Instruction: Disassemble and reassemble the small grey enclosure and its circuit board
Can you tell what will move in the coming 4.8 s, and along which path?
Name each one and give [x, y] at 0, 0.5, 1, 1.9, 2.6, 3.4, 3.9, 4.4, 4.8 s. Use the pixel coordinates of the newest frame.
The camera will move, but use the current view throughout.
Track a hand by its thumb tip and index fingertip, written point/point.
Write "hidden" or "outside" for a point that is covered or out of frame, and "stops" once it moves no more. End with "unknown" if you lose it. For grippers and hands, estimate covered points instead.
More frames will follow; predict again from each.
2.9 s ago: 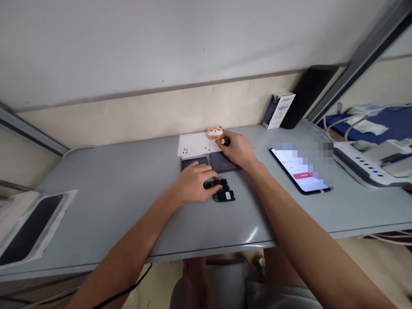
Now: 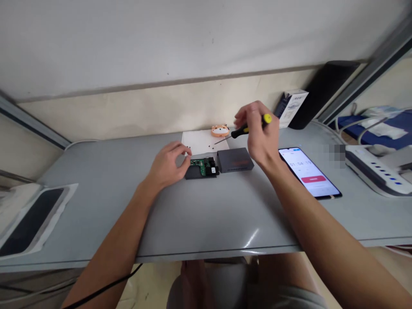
black and yellow screwdriver: [245, 130] [236, 139] [234, 140] [240, 142] [239, 142] [235, 140] [233, 140] [229, 143] [227, 144]
left hand: [188, 156]/[191, 158] [209, 175]/[210, 154] [209, 176]/[211, 155] [204, 161]/[206, 158] [204, 160]/[205, 162] [203, 161]/[204, 163] [207, 175]/[211, 160] stops
right hand: [249, 104]/[234, 122] [234, 122]/[232, 141] [233, 123]/[231, 142] [247, 117]/[237, 139] [244, 118]/[236, 141] [238, 118]/[236, 134] [239, 120]/[234, 134] [232, 128]/[228, 137] [230, 128]/[229, 138]

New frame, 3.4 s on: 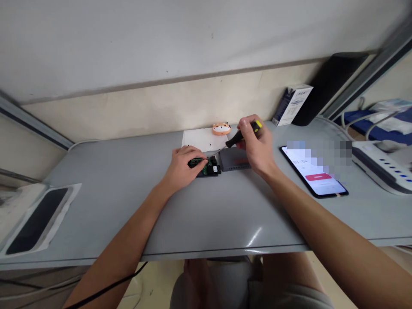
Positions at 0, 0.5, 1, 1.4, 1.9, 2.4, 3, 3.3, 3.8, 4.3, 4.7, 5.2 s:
black and yellow screwdriver: [237, 138] [234, 137] [230, 141] [228, 142] [226, 140] [221, 134] [232, 136] [227, 140] [229, 139] [231, 135] [227, 137] [229, 139]
left hand: [205, 160]/[206, 162] [209, 174]/[212, 158] stops
right hand: [240, 116]/[238, 132] [240, 118]/[236, 132] [233, 125]/[230, 135] [231, 126]/[230, 136] [219, 126]/[226, 135] [208, 116]/[213, 123] [232, 107]/[228, 125] [230, 109]/[224, 129] [227, 110]/[232, 129] [230, 108]/[230, 129] [220, 116]/[229, 128] [228, 112]/[232, 129]

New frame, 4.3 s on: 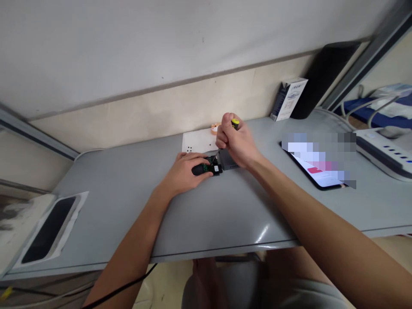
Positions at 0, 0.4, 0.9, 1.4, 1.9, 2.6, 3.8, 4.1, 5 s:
left hand: [212, 173]/[212, 167] [212, 173]/[211, 167] [212, 173]/[212, 167] [211, 172]/[211, 167] [211, 174]/[211, 167] [211, 173]/[209, 166] [211, 173]/[211, 167] [211, 171]/[212, 167] [195, 155]/[197, 151]
right hand: [224, 108]/[227, 128] [215, 117]/[226, 127] [222, 111]/[229, 128] [219, 113]/[230, 129] [224, 107]/[231, 127] [231, 100]/[218, 121] [221, 115]/[223, 132] [238, 103]/[237, 127] [229, 108]/[224, 130]

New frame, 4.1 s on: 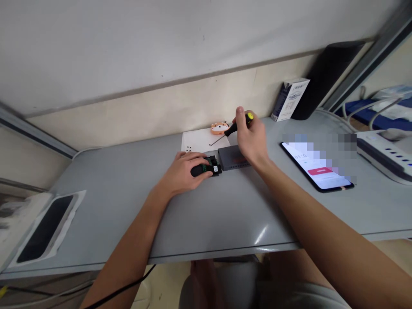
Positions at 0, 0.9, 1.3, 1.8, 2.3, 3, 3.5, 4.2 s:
black and yellow screwdriver: [232, 129] [221, 135] [222, 134] [222, 134] [216, 140] [197, 138] [192, 133] [193, 137]
left hand: [210, 172]/[211, 167] [194, 154]/[197, 151] [194, 153]/[194, 156] [193, 151]/[194, 154] [187, 152]/[189, 163] [192, 157]/[193, 165] [191, 158]/[192, 167] [192, 159]/[191, 169]
right hand: [238, 103]/[237, 127] [229, 108]/[224, 130] [232, 103]/[225, 130] [232, 104]/[224, 131] [218, 116]/[217, 137] [185, 124]/[199, 135] [176, 111]/[185, 128] [184, 114]/[188, 122]

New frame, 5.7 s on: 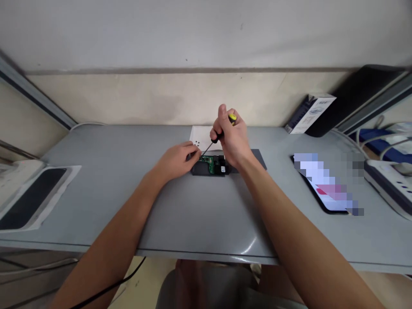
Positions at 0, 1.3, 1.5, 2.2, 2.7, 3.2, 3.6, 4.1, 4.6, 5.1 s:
left hand: [200, 153]/[196, 163] [201, 153]/[200, 161] [201, 153]/[201, 160] [200, 153]/[199, 162] [201, 154]/[199, 161] [197, 152]/[194, 160] [197, 162]/[191, 171] [196, 164]/[189, 171] [197, 154]/[202, 157] [192, 155]/[201, 160]
right hand: [223, 98]/[225, 122] [224, 96]/[219, 117] [223, 95]/[225, 120] [229, 100]/[222, 119] [218, 103]/[222, 118] [218, 104]/[209, 105] [211, 107]/[206, 116] [224, 99]/[216, 119] [219, 102]/[218, 118] [229, 100]/[222, 118]

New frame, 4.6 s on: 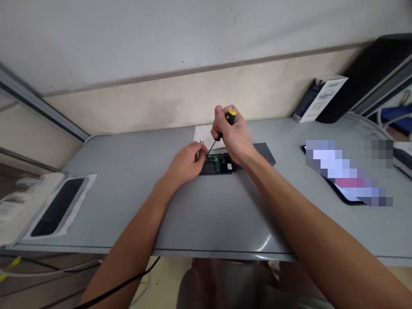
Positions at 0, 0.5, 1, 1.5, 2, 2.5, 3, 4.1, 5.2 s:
black and yellow screwdriver: [220, 135] [223, 133] [223, 132] [214, 132] [236, 134] [261, 149] [242, 161] [265, 128] [232, 138]
grey enclosure base tray: [215, 166] [215, 165] [215, 165] [215, 166] [213, 165] [216, 164] [210, 165] hidden [224, 159]
grey enclosure cover with red lettering: [261, 154] [261, 154] [261, 154] [261, 154] [261, 154] [248, 154] [229, 162] [223, 162] [223, 150]
left hand: [202, 153]/[207, 156] [197, 154]/[206, 159] [196, 154]/[206, 159] [195, 156]/[206, 159] [203, 161]/[204, 145] [200, 177]/[205, 148] [207, 176]/[207, 147] [214, 177]/[212, 156] [211, 152]/[199, 166]
right hand: [217, 100]/[219, 115] [228, 96]/[223, 114] [225, 100]/[224, 118] [213, 107]/[210, 116] [227, 138]/[218, 135] [246, 159]/[240, 151] [233, 175]/[226, 157] [287, 93]/[261, 112] [235, 131]/[229, 136]

